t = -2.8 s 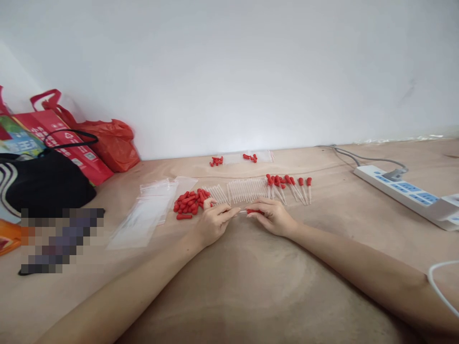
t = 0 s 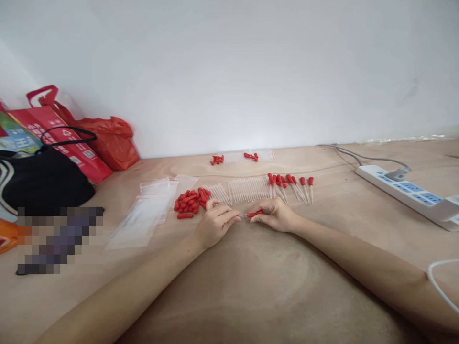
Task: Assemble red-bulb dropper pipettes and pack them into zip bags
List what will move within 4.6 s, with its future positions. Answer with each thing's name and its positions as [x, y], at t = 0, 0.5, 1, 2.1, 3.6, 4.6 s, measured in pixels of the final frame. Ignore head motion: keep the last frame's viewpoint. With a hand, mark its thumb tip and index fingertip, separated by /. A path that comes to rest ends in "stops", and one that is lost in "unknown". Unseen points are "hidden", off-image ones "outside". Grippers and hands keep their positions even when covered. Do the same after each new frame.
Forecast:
red-bulb dropper pipette: [247, 216] [275, 177] [294, 183] hidden hidden hidden
red rubber bulb: hidden hidden hidden [288, 179] [251, 209] [250, 215]
left hand: [240, 217]/[241, 216] [239, 214]/[242, 206] [240, 217]/[242, 216] [229, 189]/[224, 191] [227, 209]/[235, 209] [227, 214]/[239, 214]
right hand: [251, 220]/[250, 218] [274, 172]/[270, 171] [287, 180]/[290, 179] [287, 172]/[288, 176] [252, 211]/[246, 211] [251, 218]/[245, 216]

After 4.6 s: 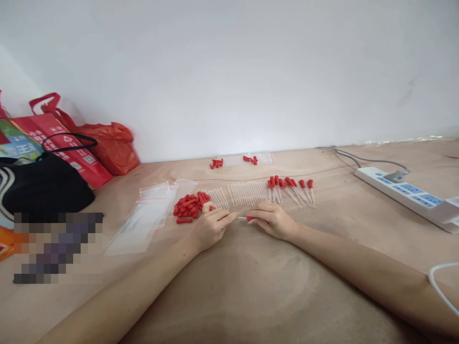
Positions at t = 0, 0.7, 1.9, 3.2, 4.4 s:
red rubber bulb: [250, 219] [252, 221] [252, 201] [292, 182] hidden
clear glass pipette tube: [241, 219] [242, 221] [240, 209] [298, 195] hidden
left hand: [227, 218]/[239, 218] [229, 219]/[241, 219] [236, 216]/[242, 209] [240, 221]/[240, 219] [232, 190]/[226, 192]
right hand: [251, 222]/[245, 220] [249, 226]/[249, 224] [244, 209]/[245, 203] [288, 185]/[284, 184] [251, 223]/[252, 217]

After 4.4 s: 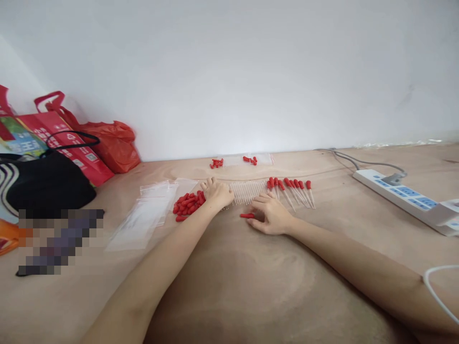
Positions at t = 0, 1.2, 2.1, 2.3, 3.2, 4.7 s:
clear glass pipette tube: [232, 196] [238, 209] [241, 215] stops
left hand: [231, 190]/[225, 191] [229, 211]/[236, 210] [227, 215]/[240, 215] [227, 216]/[241, 216] [231, 217]/[241, 216] [236, 218]/[240, 220]
right hand: [249, 222]/[250, 217] [251, 213]/[242, 211] [251, 216]/[243, 215] [251, 218]/[242, 216] [248, 221]/[245, 219] [247, 220]/[240, 217]

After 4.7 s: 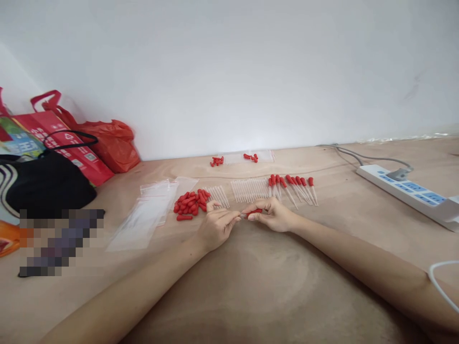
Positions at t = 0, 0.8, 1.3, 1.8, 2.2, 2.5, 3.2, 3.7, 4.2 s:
red rubber bulb: [253, 213] [301, 168] [295, 177] hidden hidden hidden hidden hidden hidden
clear glass pipette tube: [241, 216] [305, 187] hidden hidden hidden hidden hidden hidden hidden
red rubber bulb: hidden hidden hidden hidden hidden hidden hidden [274, 191] [265, 198]
left hand: [238, 216]/[241, 218] [237, 212]/[239, 207] [237, 213]/[237, 208] [237, 213]/[237, 209] [237, 213]/[238, 209] [237, 214]/[237, 210] [236, 213]/[236, 210] [235, 202]/[235, 202] [259, 185]/[254, 184]
right hand: [248, 218]/[242, 216] [299, 173]/[296, 174] [285, 180]/[287, 173] [290, 181]/[289, 179] [284, 180]/[281, 175] [281, 179]/[276, 174] [274, 185]/[275, 185] [279, 192]/[281, 193] [270, 201]/[264, 199]

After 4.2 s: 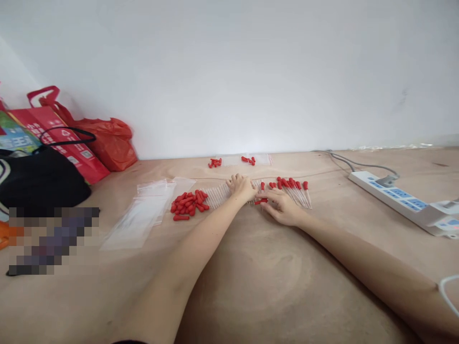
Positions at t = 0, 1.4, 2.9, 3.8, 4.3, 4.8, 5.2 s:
red rubber bulb: [262, 201] [280, 190] [246, 215] [246, 221] [246, 224] [248, 219] [269, 177]
clear glass pipette tube: hidden [228, 212] [234, 215] [238, 221] [238, 224] [237, 220] [262, 201]
left hand: [255, 188]/[251, 187] [223, 214]/[226, 217] [227, 216]/[231, 217] [225, 220]/[237, 221] [229, 223]/[240, 223] [232, 221]/[240, 221] [235, 220]/[234, 207]
right hand: [266, 203]/[260, 202] [279, 192]/[276, 191] [248, 217]/[241, 218] [246, 226]/[240, 225] [243, 228]/[239, 226] [241, 224]/[238, 222] [266, 180]/[264, 172]

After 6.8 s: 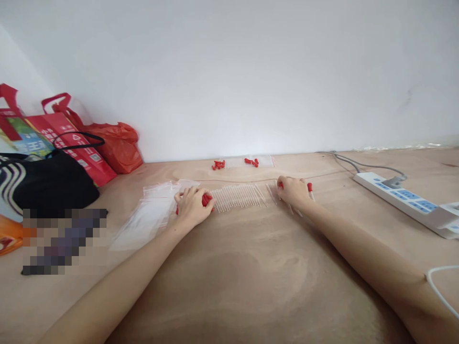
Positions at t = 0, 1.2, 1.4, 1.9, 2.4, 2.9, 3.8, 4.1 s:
red rubber bulb: [206, 200] [232, 223] [232, 224] [232, 217] [235, 219] [236, 225] [235, 231] [236, 223]
clear glass pipette tube: hidden [258, 213] [253, 220] [251, 215] [247, 219] [246, 224] [246, 229] [245, 223]
left hand: [215, 200]/[210, 199] [226, 226]/[234, 220] [227, 226]/[236, 219] [232, 218]/[234, 220] [235, 220]/[239, 221] [238, 225]/[239, 228] [241, 231]/[242, 233] [238, 225]/[240, 226]
right hand: [282, 187]/[279, 188] [270, 210]/[272, 212] [264, 221]/[267, 219] [256, 217]/[259, 219] [252, 221]/[255, 222] [250, 225]/[255, 228] [248, 228]/[251, 235] [250, 227]/[250, 230]

